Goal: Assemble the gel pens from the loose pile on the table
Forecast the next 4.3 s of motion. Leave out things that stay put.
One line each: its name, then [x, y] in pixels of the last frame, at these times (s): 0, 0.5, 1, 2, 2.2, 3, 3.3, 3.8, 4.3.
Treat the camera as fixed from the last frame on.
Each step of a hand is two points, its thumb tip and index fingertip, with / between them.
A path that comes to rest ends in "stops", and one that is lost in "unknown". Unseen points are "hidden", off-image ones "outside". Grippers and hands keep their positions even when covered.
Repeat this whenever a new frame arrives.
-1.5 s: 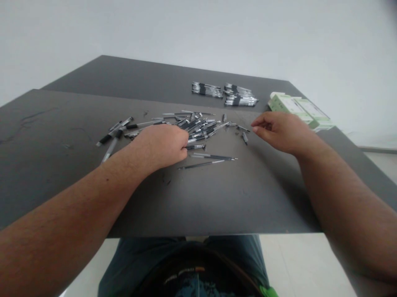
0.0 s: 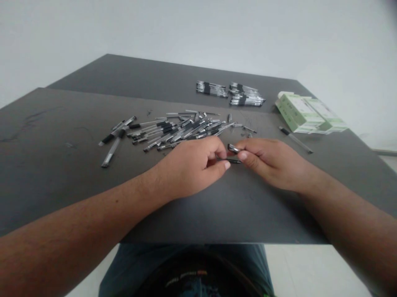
gel pen with black grip: [223, 159] [235, 162] [235, 167] [255, 151] [247, 158] [231, 160] [230, 159] [239, 154] [243, 150]
clear pen cap with black clip: [234, 149] [224, 161] [225, 167] [220, 151] [216, 156] [211, 160] [211, 160] [207, 156] [205, 152]
left hand: [224, 165]/[223, 161] [221, 163]/[223, 162] [223, 167]/[214, 173] [219, 153]/[217, 157] [224, 159]/[223, 161] [219, 159]/[218, 155] [218, 158]/[214, 158] [218, 154]/[214, 158] [216, 152]/[211, 158]
right hand: [236, 156]/[232, 161] [232, 165]/[226, 170] [230, 171]/[230, 174] [236, 154]/[234, 155] [230, 160]/[229, 160] [234, 162]/[221, 159] [233, 161]/[220, 157] [239, 154]/[237, 153] [241, 153]/[239, 152]

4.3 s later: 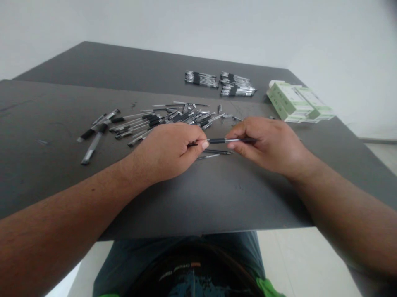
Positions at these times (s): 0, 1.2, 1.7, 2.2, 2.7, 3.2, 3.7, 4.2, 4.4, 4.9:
right hand: [229, 143]/[227, 143] [229, 145]/[228, 143] [227, 148]/[227, 149] stops

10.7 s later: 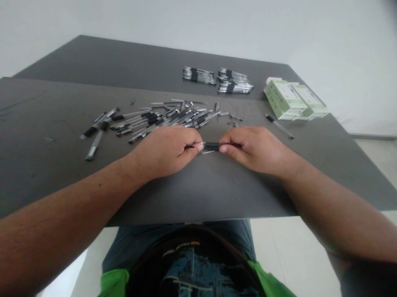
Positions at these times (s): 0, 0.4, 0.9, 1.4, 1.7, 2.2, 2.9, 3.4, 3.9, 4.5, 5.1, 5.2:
gel pen with black grip: [221, 144] [220, 144] [232, 138] [228, 149] [236, 142] [232, 146] [231, 149] [226, 153] [234, 137] [227, 134] [223, 139] [223, 139]
clear pen cap with black clip: [189, 147] [189, 146] [195, 142] [200, 150] [210, 144] [208, 148] [203, 149] [204, 149] [207, 138] [203, 134] [207, 139] [207, 139]
left hand: [198, 145]/[197, 148] [199, 145]/[197, 148] [188, 146]/[203, 142] [204, 155]/[214, 120] [204, 147]/[215, 137] [206, 150]/[210, 150] [205, 153]/[208, 150] [207, 157]/[209, 150] [199, 141]/[201, 137] [196, 136]/[199, 131] [199, 142]/[205, 139] [199, 143]/[205, 139]
right hand: [220, 148]/[219, 148] [220, 149]/[217, 147] [230, 140]/[229, 140] [216, 153]/[219, 154] [221, 146]/[231, 151] [216, 152]/[227, 155] [224, 153]/[225, 157] [219, 154]/[219, 158] [228, 141]/[226, 143] [229, 135]/[225, 139] [226, 140]/[221, 142] [226, 140]/[221, 142]

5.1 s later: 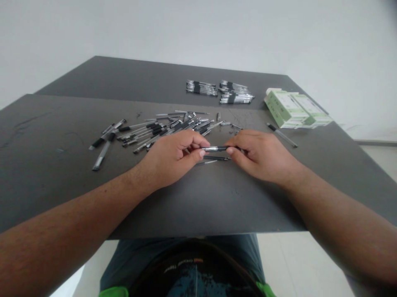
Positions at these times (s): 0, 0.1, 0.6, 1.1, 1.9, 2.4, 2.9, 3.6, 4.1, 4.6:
gel pen with black grip: [226, 148] [226, 148] [225, 150] [225, 151] [225, 151] [225, 151] [225, 151] [224, 150] [229, 142] [220, 103]
clear pen cap with black clip: [210, 149] [210, 149] [210, 151] [210, 152] [210, 152] [210, 152] [210, 152] [209, 151] [214, 141] [208, 102]
left hand: [202, 153]/[208, 149] [202, 153]/[208, 149] [202, 154]/[208, 151] [202, 155]/[207, 151] [202, 155]/[207, 151] [202, 156]/[207, 152] [202, 156]/[206, 152] [201, 156]/[207, 153] [196, 147]/[199, 149] [199, 154]/[206, 156]
right hand: [229, 150]/[224, 152] [228, 150]/[224, 152] [228, 151]/[223, 154] [228, 152]/[223, 154] [227, 152]/[223, 154] [227, 152]/[222, 154] [227, 152]/[222, 155] [226, 153]/[222, 156] [230, 142]/[225, 144] [224, 105]/[221, 104]

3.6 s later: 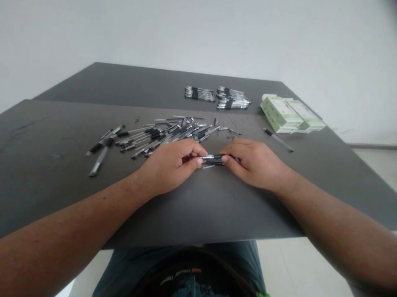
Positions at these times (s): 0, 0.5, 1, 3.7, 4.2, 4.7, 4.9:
gel pen with black grip: [221, 156] [227, 147] [218, 109] hidden hidden hidden hidden
clear pen cap with black clip: [207, 157] [212, 147] [206, 108] hidden hidden hidden hidden
left hand: [199, 162]/[204, 159] [194, 153]/[197, 155] [196, 160]/[204, 162] [196, 161]/[201, 162] [186, 144]/[192, 143] [178, 139]/[179, 141] [179, 144]/[179, 147]
right hand: [223, 158]/[220, 161] [227, 148]/[222, 150] [221, 112]/[218, 111] unknown

